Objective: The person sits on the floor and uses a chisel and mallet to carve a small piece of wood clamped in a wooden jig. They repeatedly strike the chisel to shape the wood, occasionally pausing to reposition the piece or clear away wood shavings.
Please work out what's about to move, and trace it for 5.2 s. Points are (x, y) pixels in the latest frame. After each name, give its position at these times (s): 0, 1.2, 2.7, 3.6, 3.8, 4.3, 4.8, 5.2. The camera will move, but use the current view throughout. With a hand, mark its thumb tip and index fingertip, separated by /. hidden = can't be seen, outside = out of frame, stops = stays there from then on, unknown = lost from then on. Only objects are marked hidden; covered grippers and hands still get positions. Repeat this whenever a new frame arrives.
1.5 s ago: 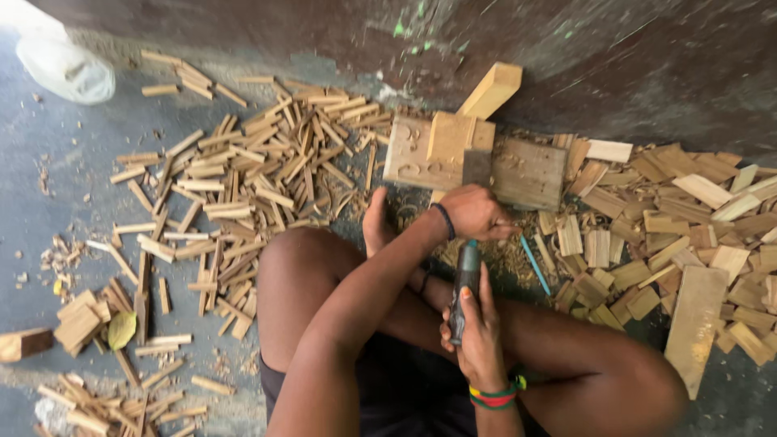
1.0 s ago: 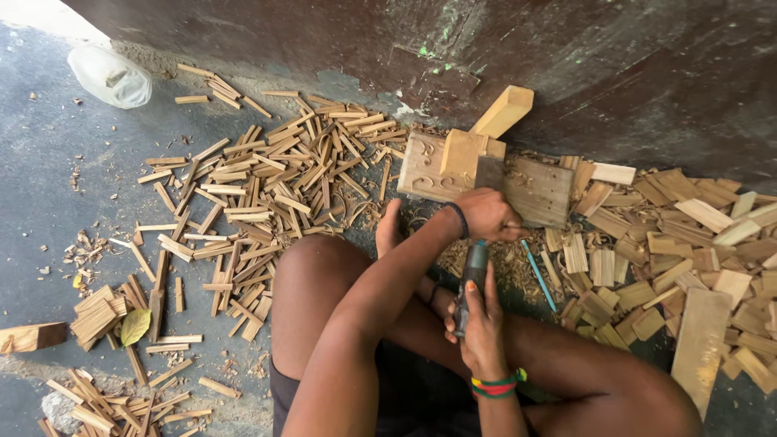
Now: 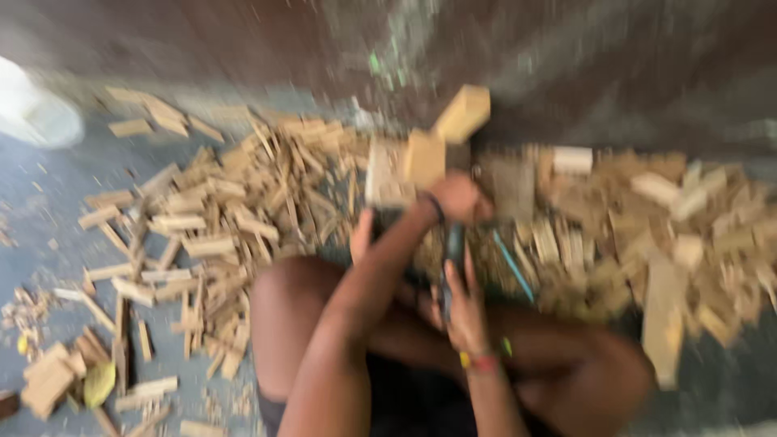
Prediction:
wide chisel with blue neck and dark handle: (455, 235) (453, 241) (510, 275) (485, 272) (468, 271) (468, 270) (464, 268) (456, 265)
left hand: (491, 219)/(477, 219) (491, 220)/(476, 219) (442, 185)/(437, 164) (481, 205)/(468, 162) (517, 264)/(511, 234) (510, 259)/(490, 252) (504, 252)/(489, 247) (494, 246)/(487, 243)
right hand: (451, 276)/(461, 255) (452, 282)/(462, 258) (501, 315)/(511, 293) (488, 320)/(496, 292) (479, 320)/(482, 289) (483, 318)/(482, 289) (478, 315)/(478, 288) (457, 308)/(464, 281)

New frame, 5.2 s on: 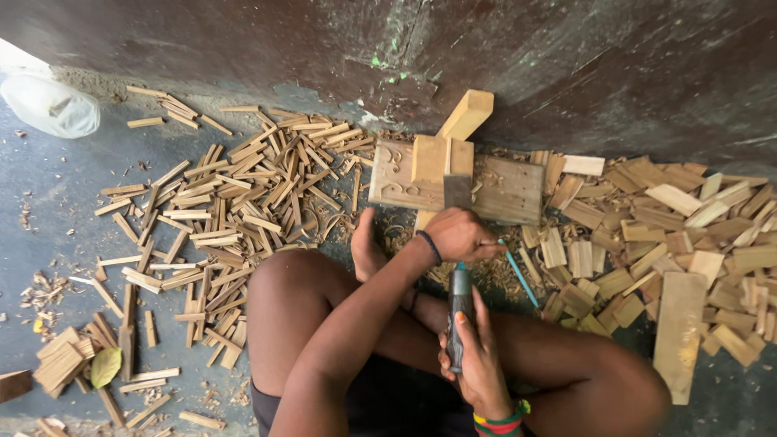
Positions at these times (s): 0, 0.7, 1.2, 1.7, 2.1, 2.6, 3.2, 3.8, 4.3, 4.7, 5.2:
wide chisel with blue neck and dark handle: (460, 268) (457, 233) (459, 258) (458, 241) (458, 233) (494, 253) (514, 271) (509, 272) (505, 275) stops
left hand: (500, 250)/(493, 247) (497, 214)/(486, 210) (500, 243)/(490, 234) (500, 220)/(477, 220) (495, 212)/(491, 209) (467, 227)/(466, 216) (435, 186)/(435, 168) (434, 180)/(428, 165) (433, 175)/(425, 164) (442, 171)/(427, 173) (452, 179)/(429, 171)
right hand: (459, 313)/(468, 285) (454, 269)/(461, 247) (462, 304)/(469, 276) (463, 281)/(467, 257) (454, 272)/(454, 257) (486, 295)/(490, 272) (497, 313)/(512, 293) (492, 313)/(504, 293) (489, 313)/(503, 292) stops

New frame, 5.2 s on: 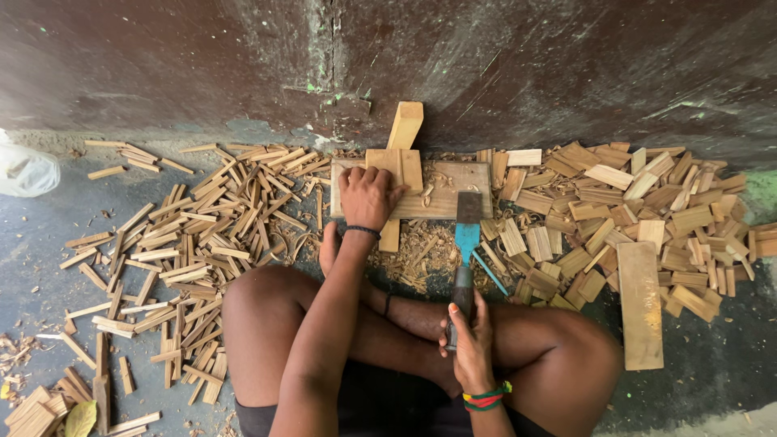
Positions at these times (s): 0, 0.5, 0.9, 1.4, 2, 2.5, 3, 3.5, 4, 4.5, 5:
wide chisel with blue neck and dark handle: (464, 267) (456, 264) (435, 273) (430, 272) (420, 247) (439, 233) (497, 259) (471, 255) (469, 251) (488, 242) (456, 243)
thin wooden stick: (401, 168) (398, 164) (398, 164) (398, 164) (398, 164) (398, 164) (407, 168) (396, 189) (234, 328) outside hidden
left hand: (406, 187)/(385, 183) (414, 186)/(386, 165) (473, 254)/(452, 251) (462, 246)/(447, 247) (454, 221)/(439, 224) (437, 218)/(435, 209) (404, 184)/(380, 167) (374, 193)/(371, 182) (245, 311)/(242, 305) outside outside
right hand: (452, 306)/(466, 287) (448, 309)/(460, 284) (449, 318)/(448, 294) (448, 314)/(442, 293) (421, 282)/(420, 267) (447, 274)/(438, 265) (474, 300)/(489, 284) (455, 293)/(466, 277) (457, 281)/(470, 270) (469, 256)/(485, 241) (452, 260)/(455, 259)

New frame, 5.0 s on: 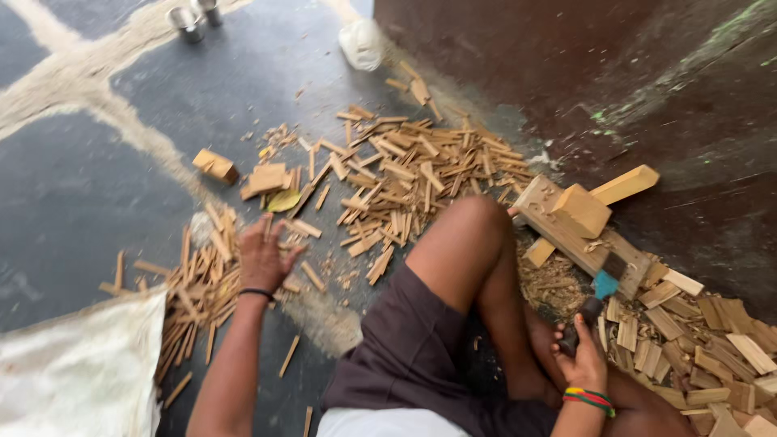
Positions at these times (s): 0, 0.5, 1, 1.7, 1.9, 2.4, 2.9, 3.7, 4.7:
wide chisel with blue neck and dark handle: (592, 305) (585, 294) (588, 310) (576, 307) (577, 310) (593, 314) (593, 312) (589, 309) (585, 316)
thin wooden stick: hidden hidden hidden (410, 113) (503, 140) (627, 225) (609, 212) (606, 227) (605, 230)
left hand: (301, 249)/(280, 219) (356, 198)/(357, 188) (393, 122)/(395, 121) (410, 124)/(412, 119) (482, 154)/(482, 144) (596, 229)/(590, 221) (589, 223)/(576, 215) (581, 211)/(586, 215) (567, 234)/(553, 207)
right hand: (581, 314)/(578, 317) (570, 308)/(565, 314) (570, 322)/(556, 329) (559, 328)/(554, 332) (560, 334)/(549, 337) (574, 333)/(563, 334) (573, 331)/(564, 334) (566, 328)/(559, 333) (561, 334)/(554, 338)

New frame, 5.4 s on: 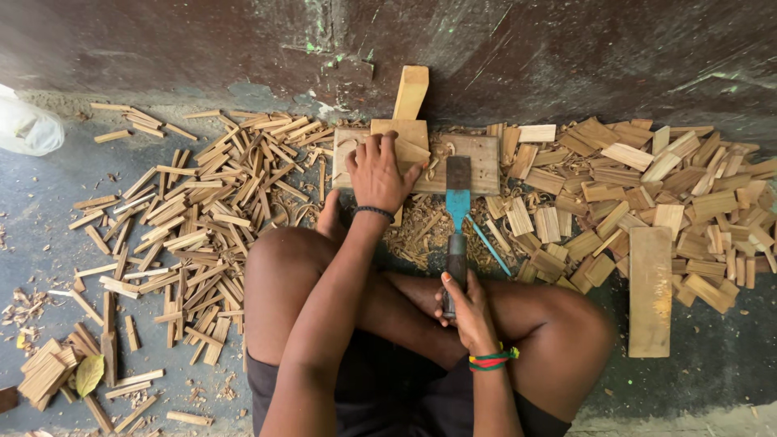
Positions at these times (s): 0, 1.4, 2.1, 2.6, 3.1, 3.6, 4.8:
wide chisel with blue neck and dark handle: (458, 237) (458, 237) (469, 235) (440, 239) (437, 237) (430, 236) (489, 230)
left hand: (422, 166)/(392, 134) (406, 153)/(402, 138) (476, 220)/(470, 190) (480, 224)/(460, 220) (474, 217)/(456, 217) (468, 213)/(454, 213) (399, 158)/(391, 137)
right hand: (446, 275)/(448, 276) (442, 277)/(448, 279) (456, 287)/(478, 257) (455, 280)/(456, 255) (453, 278)/(453, 254) (439, 275)/(446, 251) (487, 266)/(499, 246)

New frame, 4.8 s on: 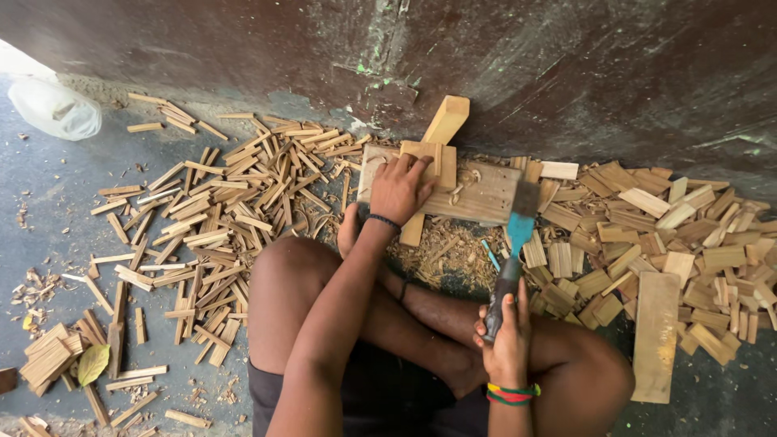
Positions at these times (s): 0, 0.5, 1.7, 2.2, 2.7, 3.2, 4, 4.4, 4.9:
wide chisel with blue neck and dark handle: (512, 259) (488, 268) (473, 272) (463, 265) (456, 258) (447, 225) (491, 271) stops
left hand: (432, 181)/(427, 161) (446, 193)/(446, 172) (512, 252)/(514, 216) (501, 252)/(489, 246) (494, 242)/(489, 239) (484, 211)/(470, 211) (448, 190)/(442, 163) (449, 185)/(446, 168) (437, 179)/(441, 154)
right hand: (510, 294)/(520, 275) (487, 304)/(498, 284) (475, 316)/(488, 291) (469, 310)/(479, 284) (459, 301)/(468, 278) (438, 261)/(448, 241) (488, 312)/(499, 288) stops

